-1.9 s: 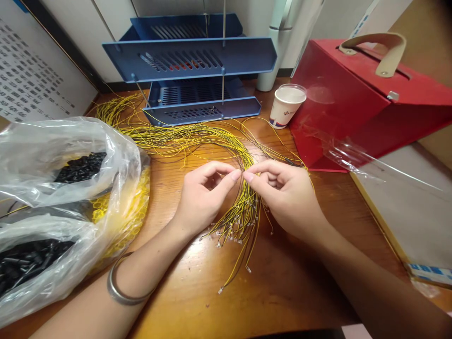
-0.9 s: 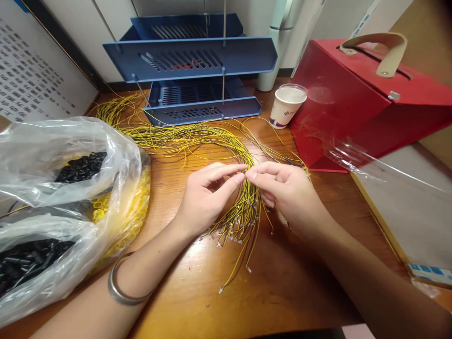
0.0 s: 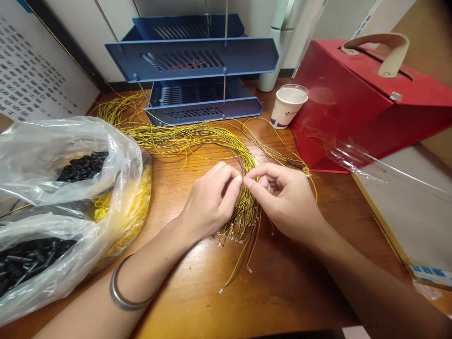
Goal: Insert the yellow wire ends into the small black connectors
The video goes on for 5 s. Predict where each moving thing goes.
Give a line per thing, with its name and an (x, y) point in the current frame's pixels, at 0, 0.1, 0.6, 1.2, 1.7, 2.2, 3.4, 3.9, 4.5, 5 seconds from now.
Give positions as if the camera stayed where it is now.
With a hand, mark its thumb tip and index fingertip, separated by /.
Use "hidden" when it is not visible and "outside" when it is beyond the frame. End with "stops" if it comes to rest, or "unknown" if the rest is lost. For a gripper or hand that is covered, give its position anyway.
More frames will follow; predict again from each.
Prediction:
left hand: (240, 180)/(239, 188) (240, 180)/(238, 189) (240, 180)/(237, 190) (241, 179)/(233, 199) (241, 180)/(244, 176) (242, 181)/(242, 186) (240, 183)/(251, 172) (246, 183)/(250, 177) (245, 179)/(245, 179) (243, 179)/(245, 177)

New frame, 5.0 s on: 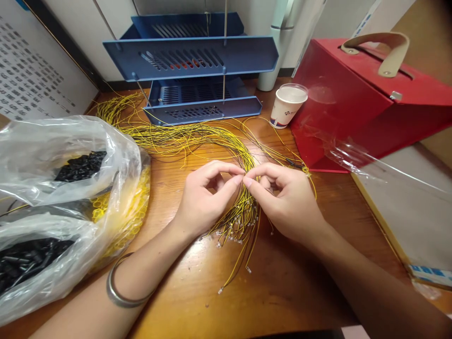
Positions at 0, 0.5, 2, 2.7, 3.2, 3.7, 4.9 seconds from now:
left hand: (242, 179)/(244, 177) (243, 182)/(241, 176) (243, 177)/(239, 180) (236, 169)/(241, 175) (243, 176)/(241, 178) (243, 180)/(246, 186) (244, 180)/(245, 183)

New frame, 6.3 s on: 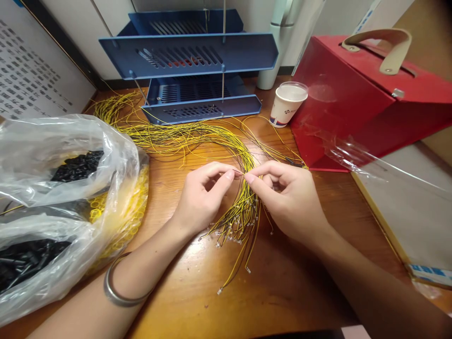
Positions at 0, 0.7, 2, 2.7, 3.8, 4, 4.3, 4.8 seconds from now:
left hand: (236, 175)/(242, 178) (246, 180)/(242, 182) (247, 182)/(243, 185) (248, 180)/(249, 185) (248, 180)/(249, 182) (246, 177)/(250, 183) (251, 181)/(246, 184) (246, 176)/(246, 182)

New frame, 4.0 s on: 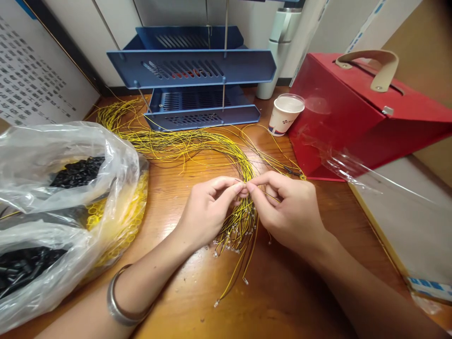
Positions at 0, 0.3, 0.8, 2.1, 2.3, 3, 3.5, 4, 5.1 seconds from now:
left hand: (245, 186)/(248, 192) (249, 190)/(245, 193) (245, 185)/(245, 190) (245, 188)/(247, 187) (244, 185)/(245, 185) (244, 184)/(245, 184) (244, 185)/(243, 186) (245, 185)/(244, 187) (237, 178)/(238, 182)

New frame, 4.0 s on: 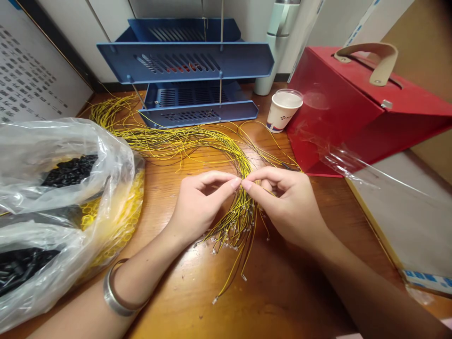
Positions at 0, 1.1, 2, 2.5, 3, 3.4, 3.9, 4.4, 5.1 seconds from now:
left hand: (243, 182)/(242, 184) (234, 175)/(235, 179) (243, 183)/(243, 180) (240, 179)/(237, 183) (231, 174)/(230, 186) (239, 187)/(244, 174) (236, 185)/(245, 179) (244, 186)/(247, 185) (244, 186)/(240, 186)

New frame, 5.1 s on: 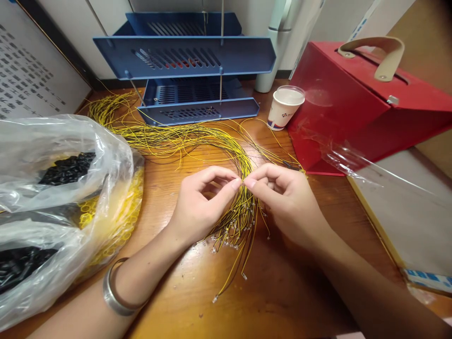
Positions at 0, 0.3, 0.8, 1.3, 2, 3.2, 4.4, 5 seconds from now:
yellow and black wire pair: (244, 180) (244, 178) (247, 178) (243, 176) (249, 186) (239, 193) (243, 191) (242, 186)
left hand: (245, 184)/(240, 184) (242, 183)/(243, 176) (246, 184)/(252, 179) (244, 181)/(245, 181) (244, 191)/(242, 196) (243, 202)/(238, 206) (244, 193)/(242, 198) (243, 186)/(240, 194)
right hand: (245, 182)/(247, 192) (246, 179)/(249, 188) (247, 179)/(252, 188) (243, 179)/(248, 195) (257, 184)/(251, 181) (248, 198)/(240, 197) (248, 190)/(244, 191) (250, 185)/(245, 187)

